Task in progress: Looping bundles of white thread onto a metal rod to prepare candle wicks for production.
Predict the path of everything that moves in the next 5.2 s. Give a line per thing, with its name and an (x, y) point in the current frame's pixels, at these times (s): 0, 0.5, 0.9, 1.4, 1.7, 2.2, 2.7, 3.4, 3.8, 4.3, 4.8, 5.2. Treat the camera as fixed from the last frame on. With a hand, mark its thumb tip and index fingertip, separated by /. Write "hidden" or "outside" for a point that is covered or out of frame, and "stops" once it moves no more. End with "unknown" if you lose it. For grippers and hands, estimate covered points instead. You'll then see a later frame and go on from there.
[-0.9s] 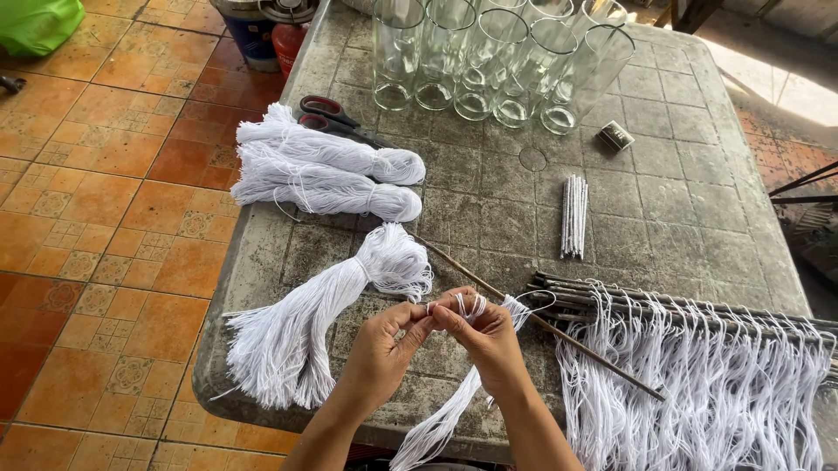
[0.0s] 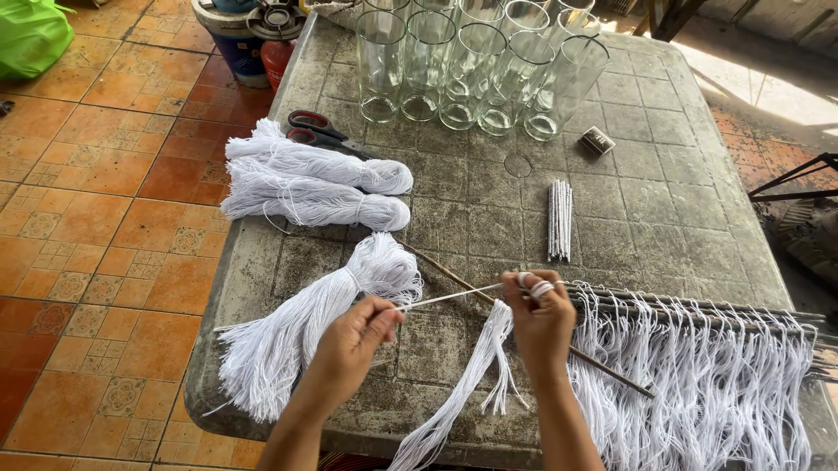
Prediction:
thin bundle of white thread: (521, 284) (522, 291) (440, 302) (451, 325) (443, 322) (449, 312) (445, 314) (446, 314) (448, 315) (454, 304) (453, 319) (447, 325)
left hand: (390, 321)/(402, 325) (369, 303)/(360, 306) (398, 326)/(397, 317) (420, 334)/(421, 328) (426, 318)/(420, 309) (428, 317)/(422, 318) (424, 319)/(420, 317) (413, 314)/(423, 321) (401, 307)/(412, 313) (417, 313)/(415, 320) (421, 334)/(419, 339) (439, 314)/(443, 306)
right hand: (506, 284)/(509, 286) (522, 289)/(527, 283) (415, 318)/(415, 311) (432, 342)/(429, 331) (438, 327)/(442, 322) (440, 326)/(443, 318) (442, 320)/(438, 321) (442, 320)/(442, 326) (444, 321)/(439, 323) (434, 321)/(435, 300) (425, 322)/(432, 317) (455, 320)/(445, 308)

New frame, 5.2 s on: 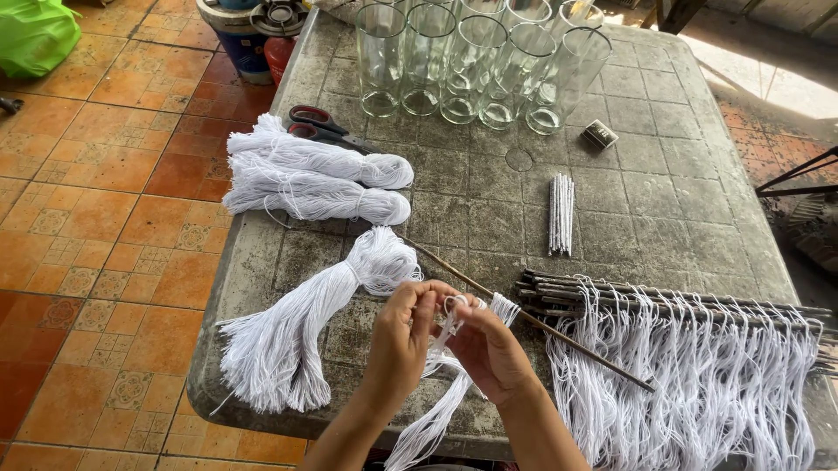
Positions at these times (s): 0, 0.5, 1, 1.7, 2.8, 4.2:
thin bundle of white thread: (449, 318) (492, 324) (527, 328) (509, 331) (534, 377) (586, 381)
metal rod with looped white threads: (529, 317) (529, 317) (529, 317) (529, 317) (529, 317) (387, 294)
left hand: (441, 306)/(445, 299) (465, 331)/(469, 345) (523, 327)/(518, 313) (507, 330)/(497, 334) (541, 354)/(538, 349) (413, 302)/(421, 286)
right hand: (458, 312)/(448, 301) (526, 307)/(508, 313) (543, 321)/(532, 329) (489, 337)/(487, 344) (523, 393)/(528, 388) (614, 330)/(604, 328)

